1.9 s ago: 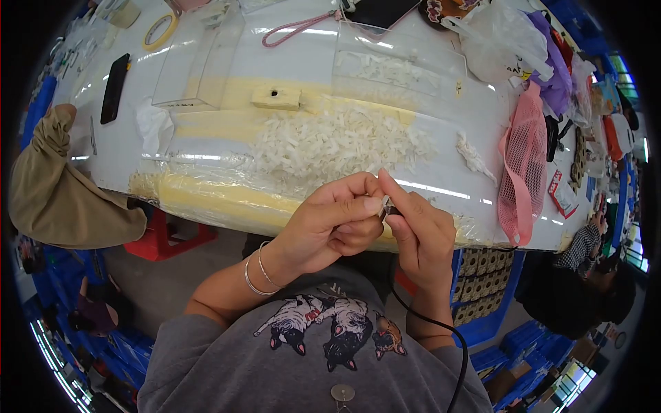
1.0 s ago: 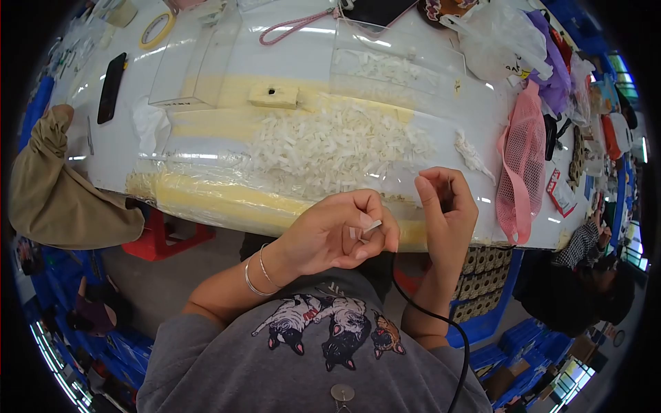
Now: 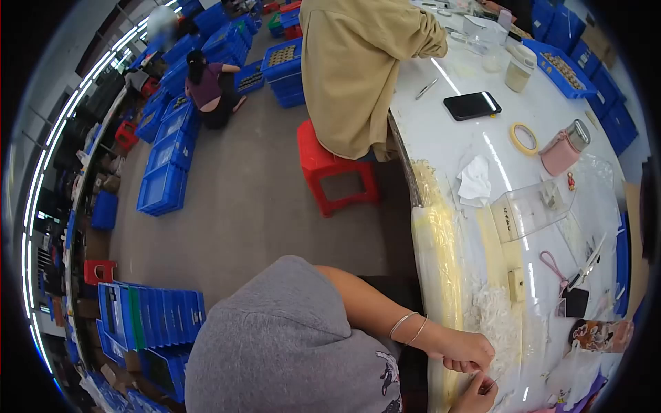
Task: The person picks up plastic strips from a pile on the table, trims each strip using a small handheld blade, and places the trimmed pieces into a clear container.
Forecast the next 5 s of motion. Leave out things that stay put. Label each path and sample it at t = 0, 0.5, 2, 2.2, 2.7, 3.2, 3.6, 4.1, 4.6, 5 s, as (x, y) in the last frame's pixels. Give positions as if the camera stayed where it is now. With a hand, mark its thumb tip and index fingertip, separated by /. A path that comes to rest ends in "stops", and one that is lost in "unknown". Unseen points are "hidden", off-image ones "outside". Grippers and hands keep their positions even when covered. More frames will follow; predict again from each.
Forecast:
left hand: (480, 372)/(475, 368) (497, 381)/(492, 377) (506, 370)/(495, 372) (504, 370)/(494, 371) (505, 368)/(492, 371) (503, 368)/(491, 371) (500, 369)/(489, 372) (501, 369)/(490, 371) (499, 371)/(489, 374) (496, 374)/(486, 380)
right hand: (482, 373)/(482, 382) (496, 385)/(490, 387) (489, 380)/(513, 369) (487, 379)/(512, 368) (486, 378)/(511, 367) (486, 378)/(512, 367) (488, 379)/(512, 369) (485, 378)/(510, 367) (487, 379)/(501, 376) (493, 379)/(491, 380)

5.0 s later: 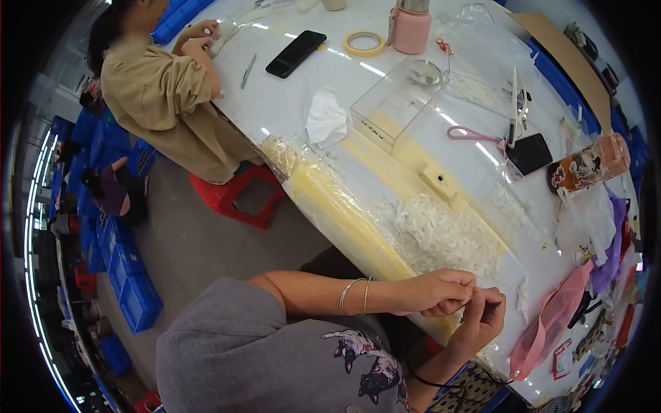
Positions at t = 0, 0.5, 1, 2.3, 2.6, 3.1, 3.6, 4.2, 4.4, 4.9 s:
small handheld blade: hidden hidden hidden (498, 297) (500, 310) (499, 317) (502, 311) (480, 302) (477, 300) (475, 299)
small translucent plastic strip: (475, 290) (472, 292) (477, 287) (479, 277) (485, 279) (481, 287) (478, 298) stops
left hand: (472, 289)/(464, 302) (470, 286)/(455, 300) (473, 277)/(453, 292) (474, 280)/(460, 286) (484, 274)/(473, 286) (482, 283)/(474, 286) (477, 287)/(468, 299) (476, 281)/(471, 288) (476, 285)/(471, 290) (475, 287)/(469, 290)
right hand: (475, 294)/(476, 295) (474, 293)/(474, 293) (481, 288)/(484, 287) (488, 279)/(491, 278) (482, 286)/(491, 282) (481, 292)/(490, 286) (481, 300)/(482, 295) (474, 302)/(496, 279) (470, 301)/(491, 277) (469, 302)/(490, 279)

